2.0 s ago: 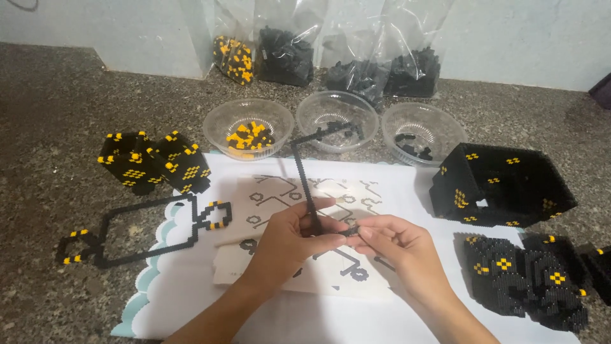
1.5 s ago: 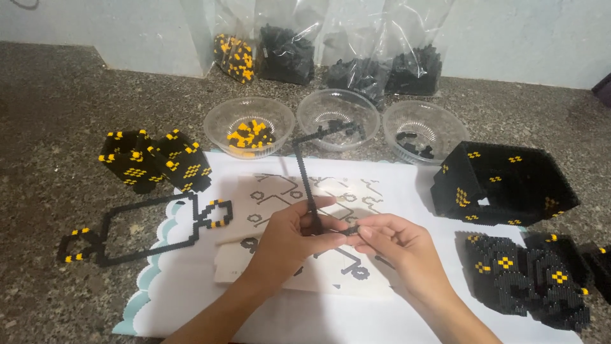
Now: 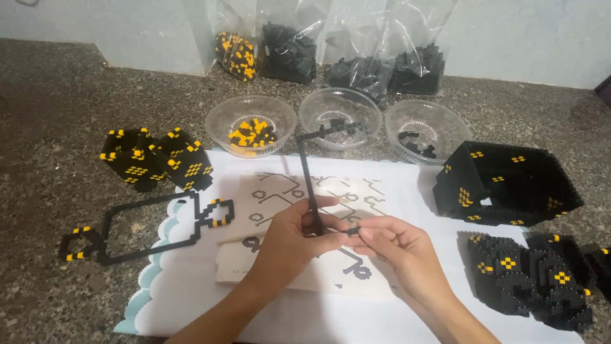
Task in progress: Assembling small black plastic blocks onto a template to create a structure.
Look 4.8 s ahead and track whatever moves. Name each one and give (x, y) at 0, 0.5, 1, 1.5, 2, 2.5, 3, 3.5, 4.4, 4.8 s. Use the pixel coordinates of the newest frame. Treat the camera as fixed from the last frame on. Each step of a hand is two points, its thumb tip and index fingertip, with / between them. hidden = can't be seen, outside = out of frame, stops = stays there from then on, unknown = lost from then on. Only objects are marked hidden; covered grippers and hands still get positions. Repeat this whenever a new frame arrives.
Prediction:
black U-shaped block frame: (308, 183) (318, 182) (372, 168) (356, 194) (379, 249) (388, 251) stops
small white plastic hammer: (245, 238) (245, 238) (245, 238) (245, 238) (245, 238) (291, 221) (332, 205) (337, 216) (346, 218) (342, 219)
left hand: (347, 236)/(339, 205) (342, 236)/(341, 194) (335, 250)/(339, 202) (313, 220)/(325, 200) (332, 223)/(341, 203) (298, 243)/(294, 213) (319, 215)/(332, 199) (308, 225)/(331, 205) (324, 228)/(336, 212) (324, 228)/(335, 213)
right hand: (365, 233)/(354, 228) (362, 232)/(356, 230) (421, 191)/(405, 183) (410, 199)/(404, 201) (365, 242)/(360, 232) (378, 233)/(375, 221) (375, 233)/(370, 226) (374, 234)/(371, 230) (376, 236)/(373, 224) (376, 235)/(375, 225)

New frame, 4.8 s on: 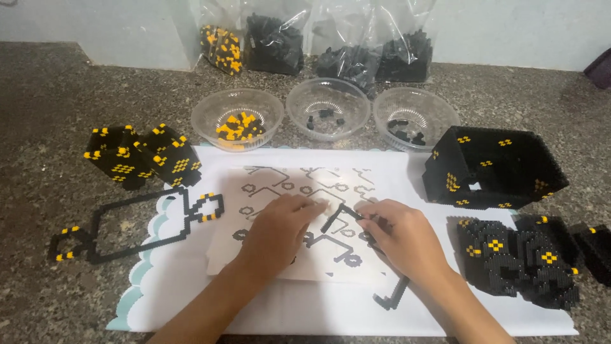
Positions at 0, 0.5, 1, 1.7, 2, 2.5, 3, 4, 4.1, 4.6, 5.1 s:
black U-shaped block frame: (376, 243) (376, 242) (376, 243) (376, 243) (376, 243) (377, 244) (386, 242) (333, 251) (316, 251) (314, 245) (310, 245)
small white plastic hammer: (324, 206) (329, 205) (329, 201) (325, 209) (323, 208) (327, 197) (309, 181) (286, 163) (289, 164) (292, 170) (269, 173)
left hand: (312, 218)/(323, 203) (315, 218)/(325, 201) (315, 213)/(328, 193) (312, 223)/(325, 206) (311, 219)/(324, 204) (315, 213)/(328, 193) (303, 195)/(308, 182) (285, 174)/(286, 162) (282, 177)/(288, 165) (287, 181)/(290, 164) (279, 177)/(279, 164)
right hand: (364, 223)/(363, 213) (363, 222)/(362, 213) (364, 222)/(358, 217) (364, 222)/(358, 215) (363, 223)/(358, 216) (364, 222)/(359, 217) (374, 221)/(372, 206) (356, 228)/(359, 225) (343, 236)/(369, 243) (359, 234)/(375, 229) (351, 253)/(347, 199)

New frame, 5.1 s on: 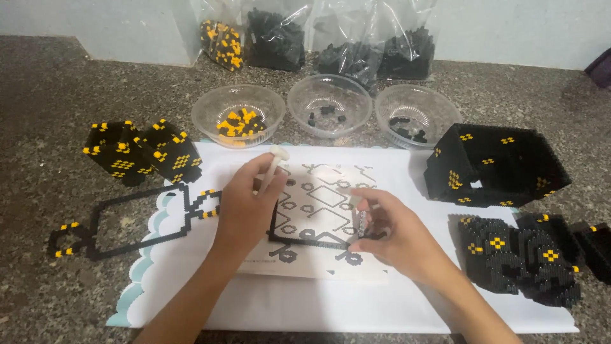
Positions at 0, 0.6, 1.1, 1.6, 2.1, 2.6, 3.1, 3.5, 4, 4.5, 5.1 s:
black U-shaped block frame: (311, 241) (316, 237) (315, 235) (315, 235) (316, 234) (312, 237) (303, 243) (297, 244) stops
small white plastic hammer: (272, 168) (273, 165) (273, 164) (274, 163) (274, 163) (291, 168) (342, 209) (340, 207) (342, 210) (349, 226) (349, 230)
left hand: (281, 172)/(280, 160) (286, 175)/(274, 152) (286, 173)/(274, 153) (286, 172)/(274, 152) (286, 172)/(274, 151) (292, 172)/(290, 159) (331, 220)/(339, 204) (328, 220)/(336, 204) (329, 221)/(339, 207) (334, 230)/(345, 222) (334, 232)/(344, 225)
right hand: (352, 249)/(349, 195) (362, 243)/(354, 200) (365, 234)/(360, 206) (364, 234)/(358, 216) (365, 232)/(359, 223) (360, 241)/(357, 231) (336, 263)/(354, 197) (338, 257)/(349, 193) (337, 255)/(349, 195) (340, 255)/(344, 197) (338, 253)/(344, 198)

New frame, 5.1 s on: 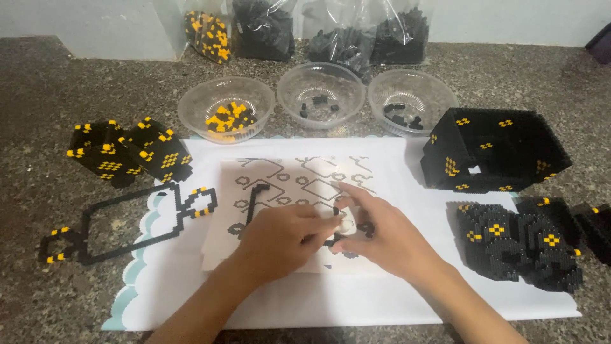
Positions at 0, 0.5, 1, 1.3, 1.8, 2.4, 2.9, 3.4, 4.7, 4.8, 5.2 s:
black U-shaped block frame: (290, 240) (290, 240) (290, 240) (289, 241) (291, 239) (311, 224) (322, 201) (318, 215) stops
small white plastic hammer: (342, 225) (338, 202) (335, 199) (340, 216) (344, 221) (247, 182) (189, 203) stops
left hand: (328, 227)/(338, 219) (330, 213)/(336, 201) (327, 210)/(333, 197) (322, 223)/(336, 214) (331, 226)/(332, 234) (235, 186)/(240, 176) (282, 189)/(284, 178) (277, 208)/(278, 194) (276, 207)/(275, 190) stops
right hand: (333, 248)/(338, 191) (335, 247)/(340, 190) (336, 248)/(340, 191) (334, 251)/(335, 187) (336, 251)/(334, 189) (358, 230)/(359, 167) (368, 207)/(366, 183) (375, 203)/(362, 191) (375, 197)/(362, 195) stops

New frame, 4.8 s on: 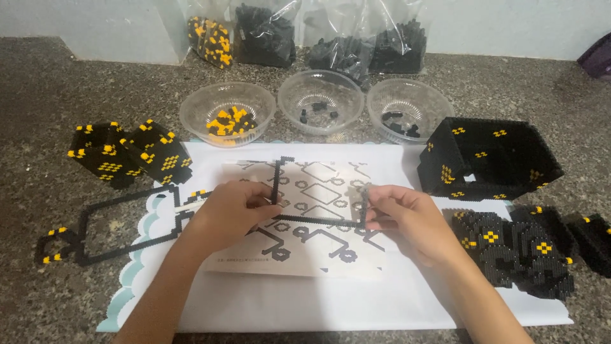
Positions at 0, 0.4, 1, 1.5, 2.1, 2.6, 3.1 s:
black U-shaped block frame: (318, 220) (318, 220) (318, 220) (318, 220) (328, 191) (320, 193) (302, 180)
left hand: (276, 210)/(275, 194) (276, 210)/(274, 193) (278, 210)/(274, 194) (277, 211)/(275, 197) (287, 181)/(291, 182) (300, 195)/(299, 184) (280, 175)/(277, 167)
right hand: (377, 202)/(362, 201) (377, 200)/(363, 200) (375, 199)/(362, 202) (376, 204)/(364, 200) (378, 190)/(373, 180) (371, 194)/(368, 188) (407, 84)/(404, 89)

